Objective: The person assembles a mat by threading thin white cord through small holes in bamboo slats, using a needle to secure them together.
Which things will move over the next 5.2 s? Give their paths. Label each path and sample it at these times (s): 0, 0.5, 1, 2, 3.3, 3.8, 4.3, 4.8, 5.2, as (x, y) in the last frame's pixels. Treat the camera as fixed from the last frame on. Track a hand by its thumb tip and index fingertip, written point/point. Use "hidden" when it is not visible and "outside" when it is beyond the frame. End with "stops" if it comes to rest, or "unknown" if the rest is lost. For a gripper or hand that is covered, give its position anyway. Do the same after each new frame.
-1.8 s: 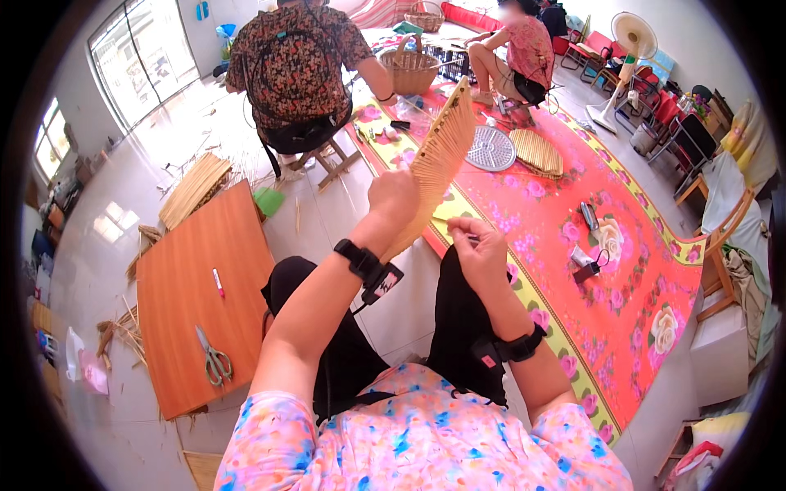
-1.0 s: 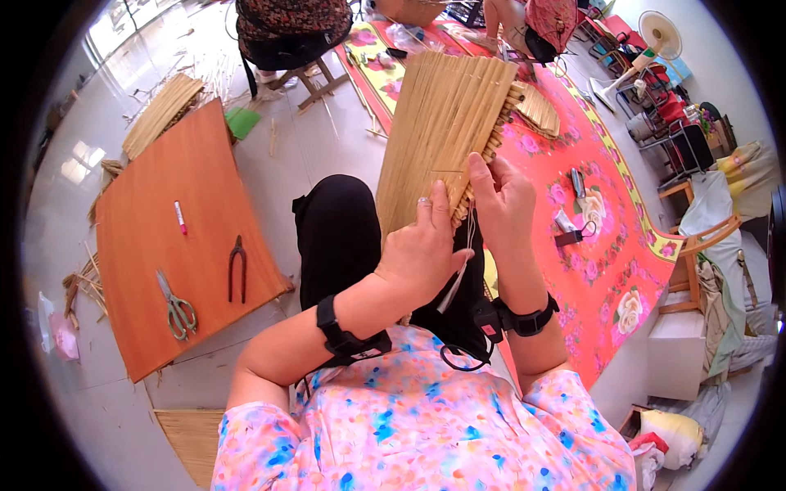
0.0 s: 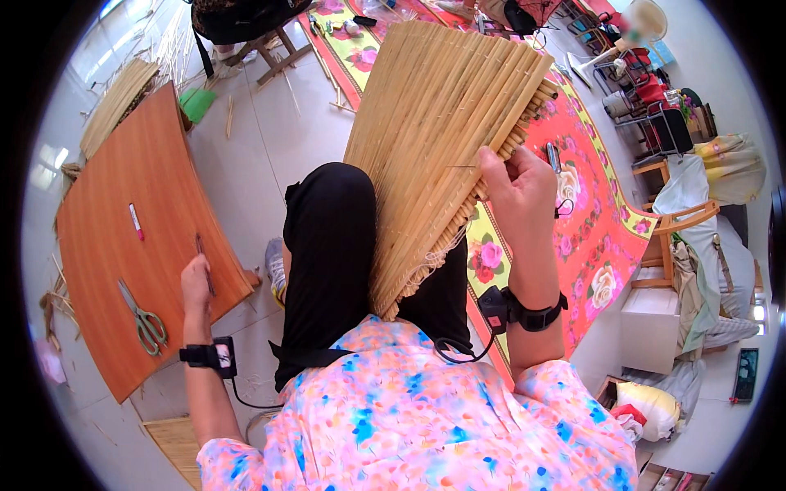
bamboo slat mat: (435, 145) (434, 141) (434, 140) (420, 141) stops
dark brown pliers: (203, 263) (424, 214) (431, 213) (352, 198) hidden (201, 261) stops
long metal needle: (462, 166) (462, 166) (459, 168) (359, 145) (468, 304) (467, 265) (232, 126) hidden hidden
thin white cord: (430, 264) (430, 264) (430, 264) (427, 173) (477, 219) (501, 234) (460, 175) (244, 129) (412, 188)
left hand: (212, 259)/(216, 263) (418, 264)/(406, 257) (429, 260)/(415, 253) (352, 253)/(327, 259) (230, 238)/(219, 218) (382, 243)/(391, 239) (236, 142)/(261, 151) unknown
right hand: (482, 147)/(495, 174) (479, 138)/(493, 171) (479, 138)/(483, 160) (505, 143)/(521, 143) (429, 284)/(422, 283) (474, 224)/(481, 201) (519, 176)/(522, 169) (493, 134)/(513, 106) (488, 127)/(496, 110)

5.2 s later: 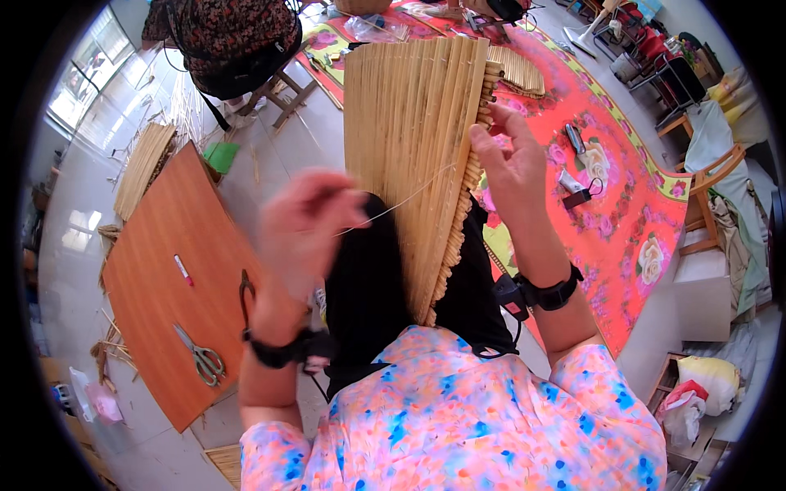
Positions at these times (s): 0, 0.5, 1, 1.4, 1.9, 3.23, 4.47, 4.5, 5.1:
bamboo slat mat: (415, 157) (419, 149) (416, 152) (414, 149) (406, 159) (405, 163) (427, 145) stops
thin white cord: (399, 205) (413, 201) (446, 174) (423, 219) (416, 256) (380, 210) (441, 171) stops
left hand: (348, 196)/(350, 179) (356, 154)/(373, 177) (437, 187)/(431, 170) (414, 178)/(421, 185) (398, 207)/(413, 213) (306, 211)/(328, 203) (402, 181)/(403, 174) stops
right hand: (473, 128)/(481, 109) (478, 146)/(485, 124) (444, 206)/(461, 167) (438, 204)/(457, 165) (427, 204)/(446, 165) (425, 194)/(443, 152) (441, 195)/(455, 182) stops

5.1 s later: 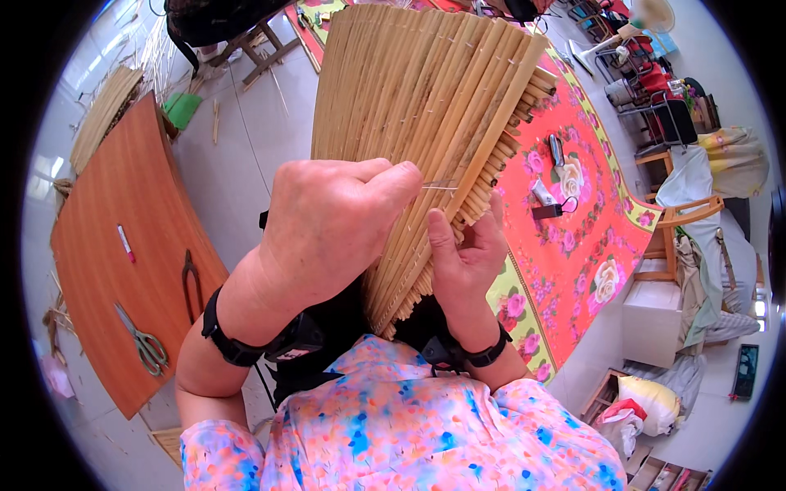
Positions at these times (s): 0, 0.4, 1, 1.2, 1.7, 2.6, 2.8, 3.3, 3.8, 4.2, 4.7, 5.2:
bamboo slat mat: (418, 141) (389, 145) (356, 124) (360, 119) (360, 120) (350, 107) (352, 106) (354, 103) (355, 101) (361, 102) stops
long metal needle: (437, 188) (381, 189) (261, 210) (257, 211) hidden hidden hidden hidden hidden hidden hidden hidden
thin white cord: (440, 189) (362, 217) (254, 248) (247, 244) (236, 245) (272, 243) (276, 241) (282, 239) (273, 230) (287, 227) (312, 224) (338, 221)
left hand: (390, 192)/(392, 185) (350, 198)/(355, 190) (249, 220)/(256, 206) (241, 215)/(251, 202) (233, 218)/(236, 203) (269, 207)/(283, 191) (274, 206)/(285, 190) (278, 207)/(288, 191) (269, 199)/(277, 197) (284, 197)/(292, 197) (322, 192)/(333, 194) (326, 192)/(341, 190)
right hand: (429, 212)/(445, 197) (385, 219)/(418, 167) (337, 243)/(374, 171) (337, 244)/(374, 171) (343, 249)/(362, 184) (340, 241)/(368, 167) (341, 240)/(369, 167) (343, 237)/(371, 165) (345, 239)/(372, 165) (352, 237)/(376, 164) (362, 236)/(380, 165) (363, 227)/(387, 160)

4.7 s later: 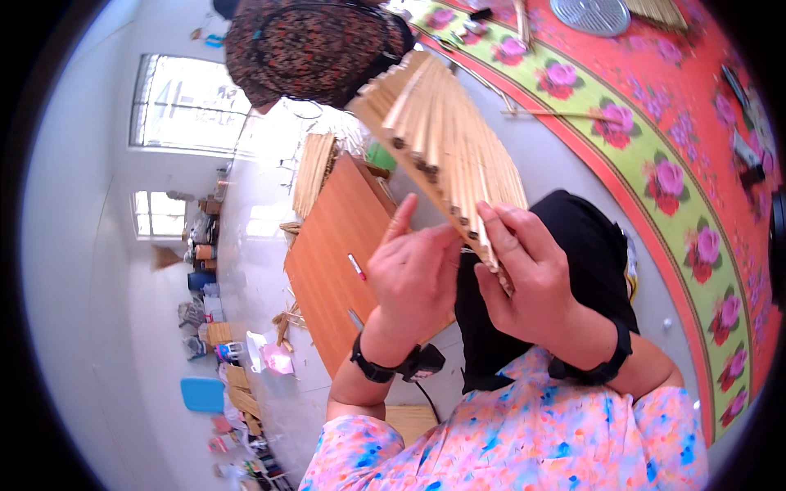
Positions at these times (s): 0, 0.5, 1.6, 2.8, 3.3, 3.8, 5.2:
bamboo slat mat: (454, 153) (461, 150) (491, 166) (460, 75) (485, 139) (499, 216) (533, 214)
thin white cord: (460, 256) (478, 252) (581, 359) stops
left hand: (452, 235)/(456, 236) (455, 234)/(463, 231) (366, 177)/(304, 134) (405, 50)/(384, 43) (508, 159)/(443, 120) (585, 308)/(558, 269) (437, 295)/(423, 287)
right hand: (496, 263)/(485, 206) (499, 255)/(491, 199) (505, 225)/(496, 162) (499, 125)/(491, 100) (509, 98)/(506, 92) (581, 240)/(565, 222) (559, 137)/(624, 173)

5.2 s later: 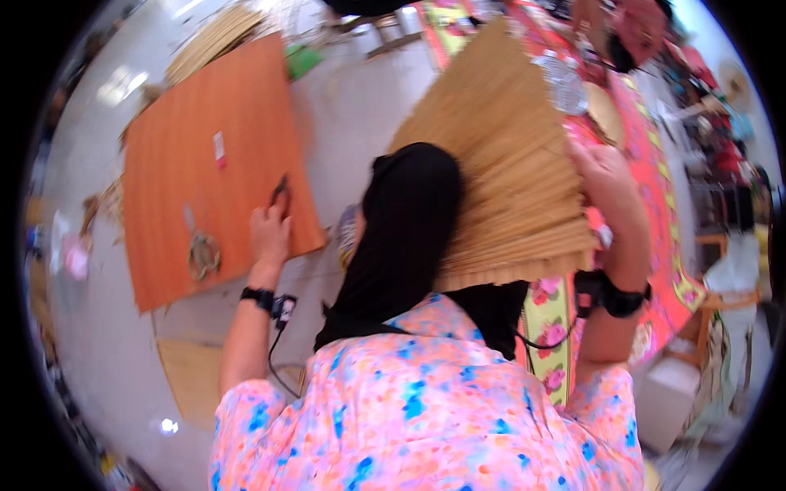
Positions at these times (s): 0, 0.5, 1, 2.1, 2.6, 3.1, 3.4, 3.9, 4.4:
dark brown pliers: (280, 201) (436, 174) (511, 194) (419, 180) (469, 198) (264, 215) (268, 215) (275, 222) (275, 222)
long metal needle: hidden (543, 157) (538, 156) (435, 131) (515, 157) (560, 126) (558, 132) (559, 152) (495, 56)
thin white cord: (521, 301) (521, 301) (521, 301) (510, 155) (541, 166) (578, 181) (587, 189) (598, 182) (611, 173)
left hand: (290, 220)/(279, 205) (454, 217)/(447, 218) (502, 233)/(506, 207) (426, 233)/(403, 232) (455, 249)/(441, 237) (276, 230)/(264, 222) (279, 231)/(266, 222) (552, 164)/(583, 131) (516, 78)/(521, 96)
right hand: (566, 138)/(587, 183) (561, 152)/(566, 178) (560, 150)/(564, 177) (559, 151)/(569, 171) (543, 156)/(534, 149) (594, 141)/(577, 136) (590, 143)/(574, 141) (570, 143)/(551, 145) (583, 137)/(572, 125)

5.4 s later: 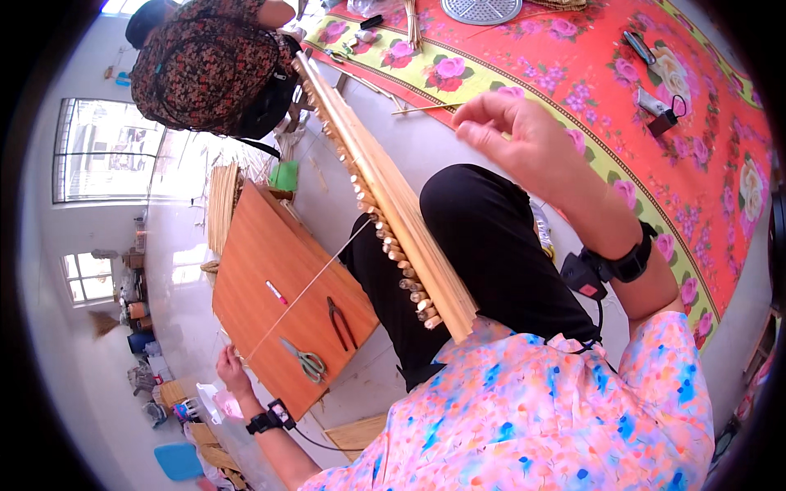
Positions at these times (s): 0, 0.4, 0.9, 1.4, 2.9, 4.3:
bamboo slat mat: (387, 203) (400, 207) (398, 203) (395, 198) (402, 212) (405, 208)
long metal needle: hidden hidden hidden (382, 206) (416, 238) (408, 242)
thin white cord: (307, 288) (386, 225) (409, 228) (337, 249) (329, 260) (402, 229)
left hand: (228, 346)/(230, 344) (358, 240)/(358, 214) (389, 244)/(401, 251) (395, 242)/(407, 253) (398, 254)/(399, 244) (385, 258)/(387, 250)
right hand: (459, 126)/(457, 123) (397, 239)/(425, 193) (454, 226)/(463, 204) (445, 199)/(479, 208) (440, 204)/(475, 210) (456, 286)/(446, 211)

